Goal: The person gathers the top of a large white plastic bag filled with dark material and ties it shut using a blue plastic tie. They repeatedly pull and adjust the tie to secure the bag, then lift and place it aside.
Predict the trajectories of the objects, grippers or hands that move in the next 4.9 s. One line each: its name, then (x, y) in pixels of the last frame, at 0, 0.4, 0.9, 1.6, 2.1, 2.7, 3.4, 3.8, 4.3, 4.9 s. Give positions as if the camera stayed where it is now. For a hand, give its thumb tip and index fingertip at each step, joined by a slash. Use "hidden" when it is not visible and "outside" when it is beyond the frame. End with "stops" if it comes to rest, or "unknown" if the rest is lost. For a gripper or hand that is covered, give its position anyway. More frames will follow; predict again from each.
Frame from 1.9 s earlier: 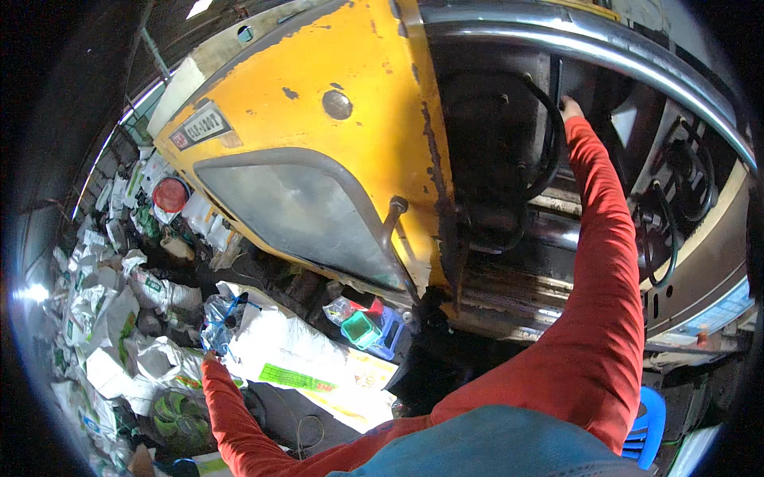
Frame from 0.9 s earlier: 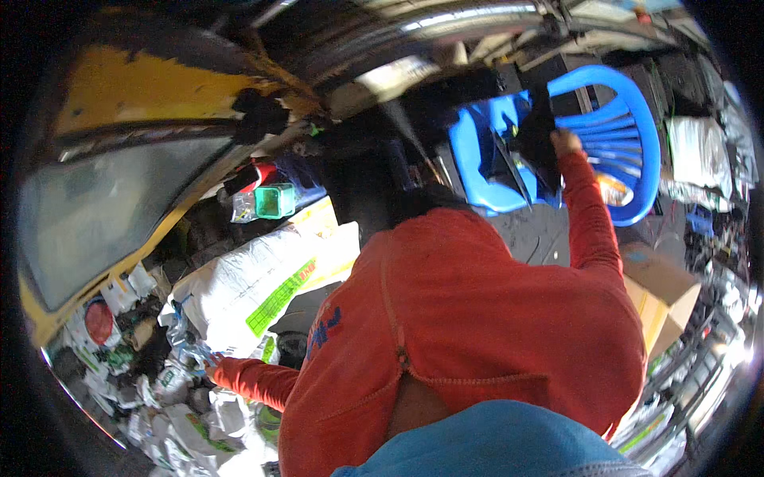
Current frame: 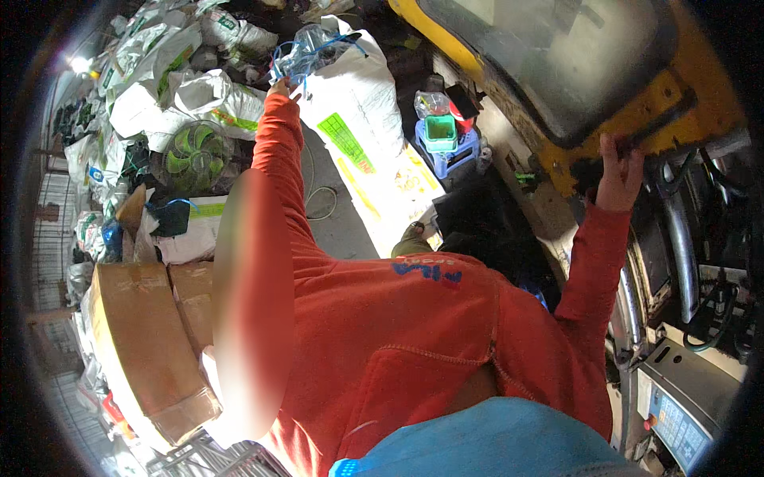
blue plastic tie: (284, 60) hidden hidden (262, 50) (259, 41) (250, 28) (280, 30) (344, 15) (372, 48) (381, 36)
yellow sliding machine door with window: (585, 54) (601, 100) (673, 220) (488, 54) stops
small black hand tool: hidden hidden hidden (544, 177) (551, 193) (426, 68) (297, 6) (400, 35) (415, 60) (430, 57)
right hand: (606, 142)/(612, 132) (664, 277)/(660, 280) (663, 409)/(663, 407) (632, 333)/(642, 346) (547, 204)/(551, 207) (424, 84)/(424, 81) (273, 12)/(281, 21) (388, 37)/(398, 38) (418, 61)/(421, 70) (422, 61)/(437, 67)

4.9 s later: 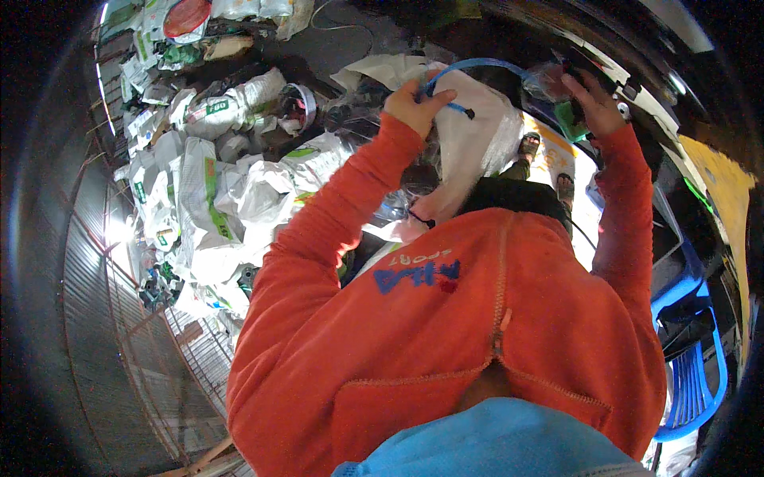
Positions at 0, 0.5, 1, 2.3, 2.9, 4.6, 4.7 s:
blue plastic tie: (466, 64) (475, 66) (478, 73) (475, 55) (446, 96) (403, 117) (406, 109)
small black hand tool: (575, 81) hidden hidden (698, 220) hidden hidden hidden
left hand: (451, 95)/(434, 97) (462, 85)/(434, 92) (458, 89)/(438, 106) (450, 78)/(423, 95) (432, 101)/(419, 78) (375, 145)/(393, 154) (372, 143)/(389, 152)
right hand: (561, 87)/(571, 71) (541, 111)/(535, 89) (491, 79)/(486, 71) (691, 206)/(697, 208) (443, 112)/(422, 73) (430, 89)/(435, 88) (442, 68)/(445, 68)

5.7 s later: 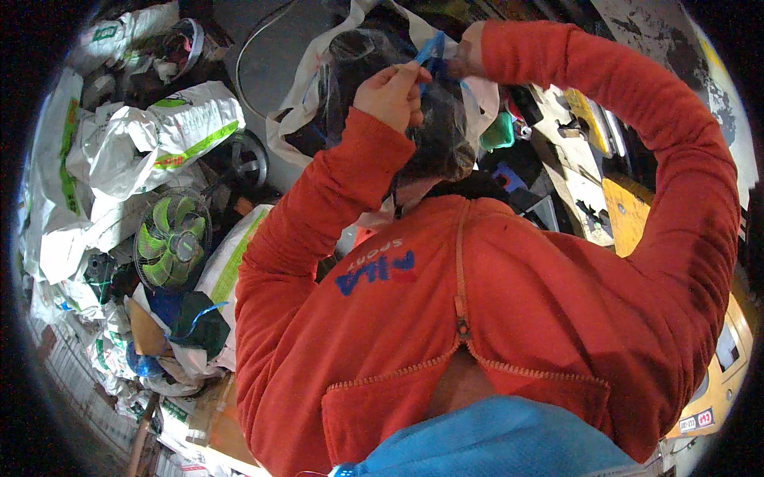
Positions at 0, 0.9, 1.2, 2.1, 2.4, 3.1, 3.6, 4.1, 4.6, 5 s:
large white sack of dark material: (370, 78) (370, 78) (370, 78) (356, 84) (351, 92) (385, 69) (357, 76) stops
blue plastic tie: (431, 50) (417, 50) (441, 63) (493, 77) (497, 80) (467, 56) (480, 39) (486, 69) (496, 43) (453, 48)
left hand: (411, 64)/(425, 78) (390, 74)/(408, 88) (416, 76)/(430, 93) (468, 95)/(477, 91) (477, 95)/(483, 93) (440, 63)/(446, 77) (444, 58)/(453, 78) (461, 71)/(462, 91) (430, 44)/(439, 63) (436, 56)/(445, 72)
right hand: (461, 70)/(466, 69) (443, 88)/(434, 80) (472, 73)/(475, 71) (510, 79)/(495, 66) (501, 78)/(485, 66) (497, 72)/(488, 59) (518, 58)/(503, 47) (507, 65)/(483, 22) (564, 49)/(559, 46) (477, 62)/(476, 58)

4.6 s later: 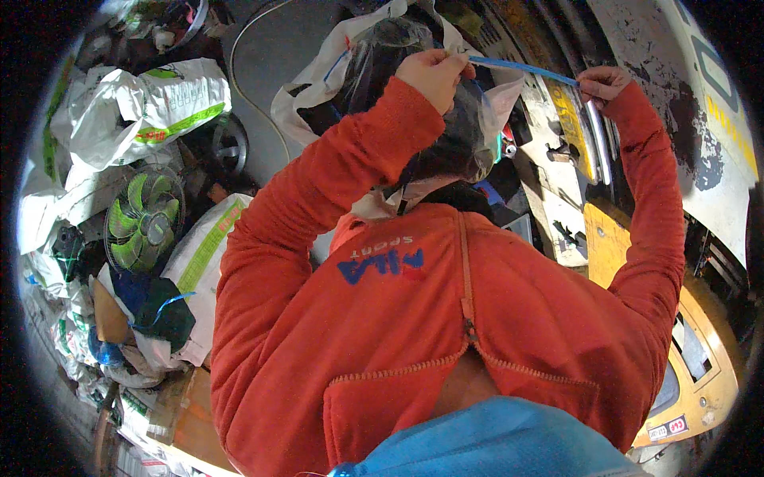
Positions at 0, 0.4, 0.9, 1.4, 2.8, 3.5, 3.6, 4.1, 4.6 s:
large white sack of dark material: (384, 78) (384, 78) (384, 75) (376, 71) (416, 126) (413, 124) (415, 128) (416, 134) (439, 126)
blue plastic tie: (519, 67) (475, 63) (465, 62) (512, 93) (461, 48) (460, 50) (457, 49) (464, 54) (470, 89)
left hand: (463, 56)/(467, 76) (462, 68)/(466, 85) (486, 87)/(486, 97) (489, 103)/(476, 101) (461, 73)/(448, 68) (461, 75)/(452, 69) (459, 81)/(451, 76) (462, 91)/(456, 83) (487, 77)/(489, 68)
right hand: (576, 82)/(571, 79) (492, 80)/(491, 76) (513, 88)/(509, 83) (520, 91)/(505, 84) (478, 89)/(470, 79) (465, 80)/(461, 71) (470, 85)/(468, 76) (465, 89)/(469, 82) (482, 90)/(485, 84)

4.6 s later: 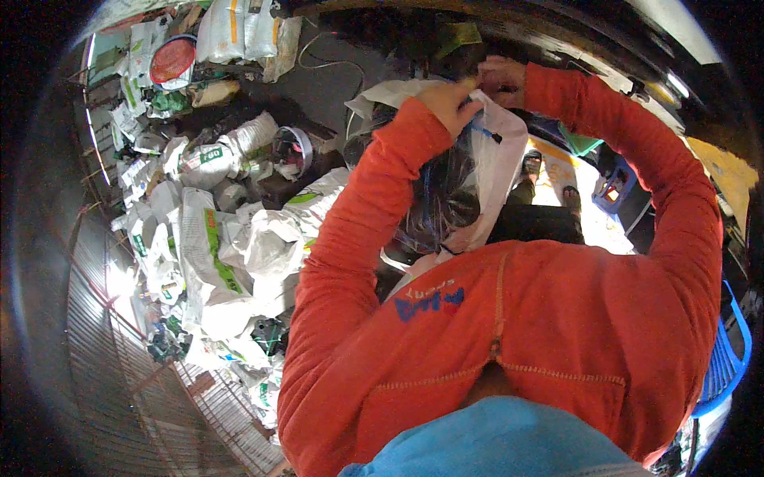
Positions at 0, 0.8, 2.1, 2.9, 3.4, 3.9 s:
large white sack of dark material: (451, 185) (450, 185) (436, 195) (441, 184) (436, 171) (423, 176)
blue plastic tie: (477, 119) (496, 102) (476, 110) (396, 80) (387, 87) (360, 115)
left hand: (467, 106)/(466, 93) (486, 106)/(486, 97) (468, 118)/(474, 122) (374, 113)/(400, 116) (381, 109)/(388, 96) (342, 103)/(354, 90)
right hand: (498, 104)/(496, 95) (503, 102)/(505, 92) (447, 49)/(468, 75) (452, 119)/(447, 124) (424, 101)/(425, 106) (380, 110)/(387, 118)

